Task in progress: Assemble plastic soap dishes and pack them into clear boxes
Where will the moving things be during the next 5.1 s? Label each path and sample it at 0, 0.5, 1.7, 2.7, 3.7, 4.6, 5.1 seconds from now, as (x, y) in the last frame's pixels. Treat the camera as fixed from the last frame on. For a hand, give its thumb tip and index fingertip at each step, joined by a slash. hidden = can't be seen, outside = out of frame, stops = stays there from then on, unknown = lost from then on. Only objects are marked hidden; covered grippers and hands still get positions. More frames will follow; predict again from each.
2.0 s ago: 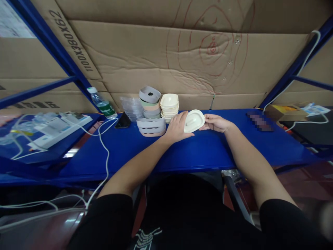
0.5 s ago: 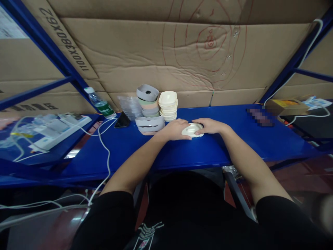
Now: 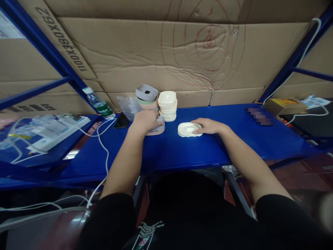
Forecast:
grey slotted soap dish tray: (154, 123) (171, 104) (188, 123) (189, 127) stops
left hand: (161, 124)/(156, 122) (178, 115)/(168, 117) (182, 134)/(181, 116) (182, 136)/(183, 123) (182, 137)/(183, 124) (129, 100)/(118, 94) (128, 100)/(123, 98)
right hand: (193, 135)/(188, 124) (188, 131)/(186, 110) (193, 131)/(187, 114) (194, 136)/(187, 117) (195, 137)/(187, 119) stops

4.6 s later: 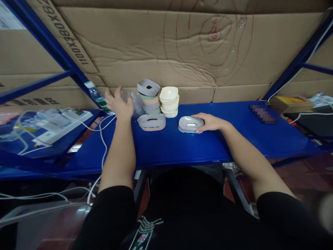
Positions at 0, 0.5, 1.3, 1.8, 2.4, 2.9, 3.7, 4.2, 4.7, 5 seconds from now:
clear plastic lid: (126, 99) (128, 99) (149, 75) (191, 104) (190, 109) (190, 116) (191, 120) stops
left hand: (131, 95)/(121, 88) (130, 94)/(126, 92) (147, 96)/(147, 95) (172, 102)/(178, 107) (180, 106)/(179, 100) (187, 125)/(182, 105) (186, 130)/(184, 114) (186, 131)/(183, 120) (186, 131)/(185, 117) (186, 131)/(184, 117)
right hand: (195, 133)/(189, 117) (195, 133)/(189, 117) (193, 128)/(192, 105) (194, 117)/(204, 88) (195, 123)/(195, 99) (196, 127)/(194, 106) (198, 132)/(192, 114) stops

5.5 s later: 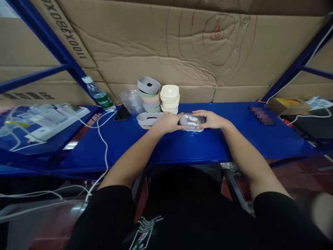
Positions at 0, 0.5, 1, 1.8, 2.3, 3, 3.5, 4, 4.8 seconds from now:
grey slotted soap dish tray: (191, 124) (227, 111) (239, 107) (243, 106) (247, 107) stops
clear plastic lid: (191, 120) (227, 108) (239, 104) (243, 103) (246, 104) stops
left hand: (185, 129)/(183, 114) (185, 129)/(183, 116) (185, 130)/(184, 118) (185, 131)/(184, 119) (185, 130)/(185, 119) (186, 125)/(187, 116) (157, 96)/(156, 96) (168, 105)/(164, 93) (164, 101)/(166, 99)
right hand: (196, 130)/(190, 116) (225, 112)/(229, 105) (234, 108)/(240, 104) (228, 109)/(242, 100) (230, 107)/(237, 103) (228, 108)/(234, 103) (229, 104)/(234, 100) (228, 104)/(232, 101) (223, 105)/(226, 101)

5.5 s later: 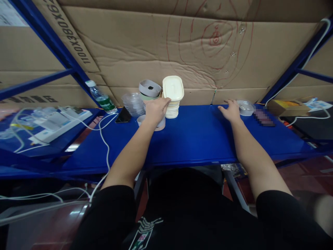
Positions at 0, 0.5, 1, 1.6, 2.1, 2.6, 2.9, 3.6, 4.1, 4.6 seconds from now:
cream soap dish base: (173, 88) (195, 107) (194, 117) (192, 125) (191, 126) (191, 126) (191, 126) stops
grey slotted soap dish tray: (159, 123) (159, 123) (159, 123) (159, 123) (159, 123) (151, 121) (152, 121) (155, 118) (180, 105) (191, 109)
left hand: (169, 103)/(170, 102) (186, 108)/(183, 113) (186, 122)/(185, 113) (185, 133)/(186, 121) (185, 133)/(183, 124) (171, 120)/(165, 117) (168, 119)/(160, 118) (170, 114)/(167, 117) (174, 100)/(171, 109) (182, 104)/(180, 100)
right hand: (219, 106)/(223, 101) (192, 124)/(200, 92) (196, 130)/(193, 108) (196, 135)/(188, 115) (197, 137)/(189, 119) (196, 135)/(190, 118) (195, 135)/(190, 118) (194, 132)/(191, 117) (189, 131)/(189, 99) (196, 123)/(196, 99)

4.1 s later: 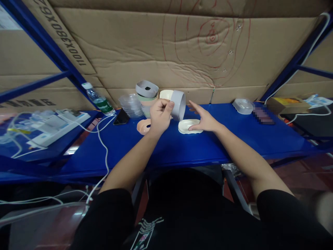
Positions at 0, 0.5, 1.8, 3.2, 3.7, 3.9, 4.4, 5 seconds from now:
grey slotted soap dish tray: (177, 105) (189, 109) (192, 123) stops
clear plastic lid: hidden hidden hidden (128, 102) (128, 102) (128, 102) (127, 103) (106, 82)
left hand: (171, 101)/(169, 109) (179, 104)/(177, 100) (183, 127)/(181, 127) (182, 129)/(182, 126) (172, 106)/(172, 108) (134, 91)/(135, 92) (134, 100)/(131, 100) (105, 88)/(122, 94)
right hand: (187, 131)/(187, 99) (195, 123)/(194, 99) (200, 132)/(193, 114) (199, 133)/(192, 116) stops

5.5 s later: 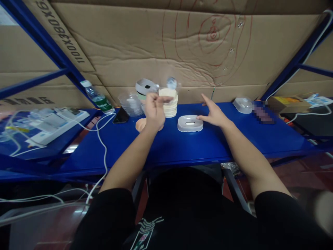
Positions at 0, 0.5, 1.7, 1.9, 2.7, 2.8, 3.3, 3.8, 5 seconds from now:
grey slotted soap dish tray: (190, 123) (190, 123) (191, 124) (191, 124) (190, 124) (191, 124) (190, 124) (215, 108) (228, 106)
clear plastic lid: (169, 86) (189, 113) (191, 120) (191, 121) (190, 121) (190, 121) (190, 121) (215, 105) (228, 103)
left hand: (158, 95)/(161, 99) (177, 102)/(180, 111) (182, 118)/(178, 125) (182, 117)/(179, 124) (185, 121)/(178, 126) (185, 121)/(178, 126) (185, 120)/(179, 124) (184, 124)/(180, 119) (184, 127)/(181, 119)
right hand: (195, 119)/(200, 94) (194, 125)/(194, 97) (197, 130)/(193, 112) (197, 130)/(193, 112) (197, 129)/(192, 112) (197, 130)/(192, 112) (197, 129)/(190, 118) (214, 112)/(217, 103) (216, 105)/(218, 101)

